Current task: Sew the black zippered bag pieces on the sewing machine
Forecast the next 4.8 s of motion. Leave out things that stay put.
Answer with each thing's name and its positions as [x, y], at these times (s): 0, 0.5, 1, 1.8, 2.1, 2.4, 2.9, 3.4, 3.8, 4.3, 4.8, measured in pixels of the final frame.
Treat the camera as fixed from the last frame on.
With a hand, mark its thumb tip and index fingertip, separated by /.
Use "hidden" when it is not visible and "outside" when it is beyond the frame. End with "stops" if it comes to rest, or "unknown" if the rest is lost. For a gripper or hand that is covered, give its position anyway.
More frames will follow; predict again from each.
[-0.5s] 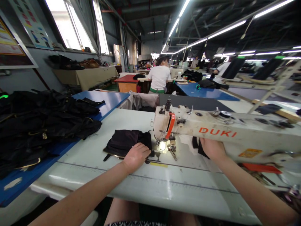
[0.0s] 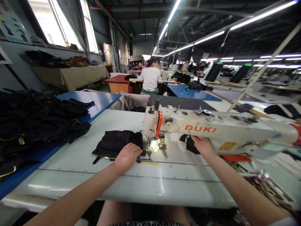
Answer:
black zippered bag piece: [118, 144] [117, 144] [117, 144] [116, 144] [115, 143] [117, 143] [123, 142] stops
small black fabric strip: [191, 145] [192, 146] [194, 153] [143, 157] [147, 159] [149, 159] [146, 155] [147, 154] stops
left hand: [138, 153]/[143, 153] [138, 153]/[143, 153] [138, 153]/[142, 153] [137, 151]/[141, 148] [136, 150]/[141, 148] [137, 150]/[142, 147] [144, 152]/[147, 150] [146, 153]/[147, 152] [146, 154]/[147, 152] [143, 156]/[145, 155] [144, 155]/[144, 155]
right hand: [191, 136]/[188, 136] [193, 140]/[188, 138] [191, 144]/[188, 142] [142, 161]/[140, 160] [152, 156]/[149, 150] [160, 171]/[155, 163] [153, 159]/[148, 157] [153, 159]/[149, 158] [154, 159]/[149, 158] [154, 156]/[149, 155] [152, 156]/[148, 157]

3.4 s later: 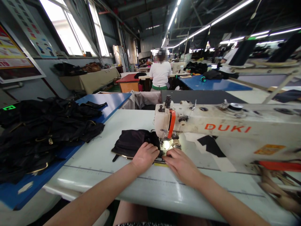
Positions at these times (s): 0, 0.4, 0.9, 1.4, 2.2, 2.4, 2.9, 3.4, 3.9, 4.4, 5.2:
black zippered bag piece: [135, 143] [135, 143] [135, 142] [136, 142] [139, 137] [139, 137] [139, 136] [138, 135] [136, 138] [116, 159] [123, 200]
small black fabric strip: [160, 156] [160, 156] [160, 156] [161, 154] [162, 148] [162, 148] [162, 147] [162, 147] [160, 147] [145, 163] hidden
left hand: [158, 155]/[160, 153] [158, 155]/[159, 153] [155, 157]/[157, 157] [156, 156]/[157, 156] [159, 149]/[159, 148] [158, 149]/[159, 148] [159, 148]/[160, 147] [159, 146]/[160, 145] [156, 150]/[158, 147] [143, 168]/[147, 158] [104, 196]/[110, 182]
right hand: [166, 161]/[162, 160] [167, 162]/[162, 161] [167, 159]/[162, 157] [166, 159]/[161, 158] [167, 150]/[164, 150] [167, 151]/[164, 151] [167, 151]/[166, 153] [169, 151]/[166, 151] [170, 151]/[166, 151] [149, 165]/[146, 164] [148, 155]/[150, 147]

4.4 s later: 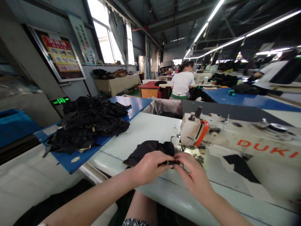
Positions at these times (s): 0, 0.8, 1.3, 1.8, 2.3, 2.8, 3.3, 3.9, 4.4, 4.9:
black zippered bag piece: [150, 153] [155, 188] [142, 186] [118, 177] [141, 144] [142, 148] [144, 145] [147, 142] [148, 145] [148, 145]
small black fabric strip: [244, 169] [244, 169] [244, 169] [244, 169] [244, 169] [244, 169] [244, 169] [244, 169] [236, 165] [243, 169]
left hand: [171, 167]/[175, 159] [137, 181]/[140, 172] [127, 157]/[128, 160] [137, 147]/[139, 141] [147, 156]/[146, 159] [150, 177]/[151, 174] [138, 170]/[139, 169] [149, 165]/[153, 166] [178, 185]/[183, 185] [185, 186]/[192, 188]
right hand: [176, 166]/[173, 164] [177, 157]/[177, 151] [161, 162]/[160, 157] [131, 187]/[126, 170] [150, 162]/[148, 149] [168, 170]/[159, 161] [155, 166]/[151, 162] [194, 181]/[184, 175] [237, 163]/[231, 163] [250, 160]/[240, 155]

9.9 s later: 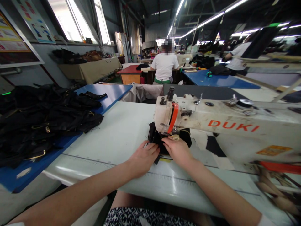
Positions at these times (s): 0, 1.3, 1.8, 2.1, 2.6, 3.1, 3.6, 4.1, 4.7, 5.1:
left hand: [155, 158]/[160, 150] [145, 152]/[150, 146] [146, 152]/[151, 152] [153, 148]/[154, 149] [154, 149]/[156, 148] [156, 148]/[155, 149] [157, 153]/[155, 153] [159, 155]/[157, 152] [158, 155]/[157, 152] [156, 154]/[158, 152]
right hand: [166, 143]/[164, 144] [163, 154]/[158, 150] [164, 143]/[162, 147] [165, 139]/[165, 144] [164, 143]/[163, 146] [165, 144]/[162, 145] [167, 152]/[159, 148] stops

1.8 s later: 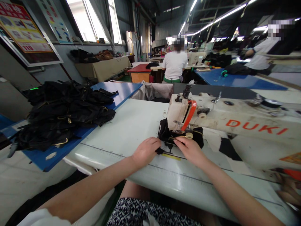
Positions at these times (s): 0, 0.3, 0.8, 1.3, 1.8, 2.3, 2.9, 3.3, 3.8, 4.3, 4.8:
left hand: [156, 148]/[161, 148] [164, 145]/[164, 146] [164, 146]/[166, 145] [166, 145]/[165, 146] [167, 150]/[164, 150] [169, 152]/[167, 150] [168, 152]/[167, 149] [167, 151]/[168, 149] [165, 146]/[169, 141] stops
right hand: [175, 140]/[173, 145] [176, 137]/[176, 142] [175, 141]/[173, 144] [176, 141]/[173, 143] [177, 150]/[170, 146] stops

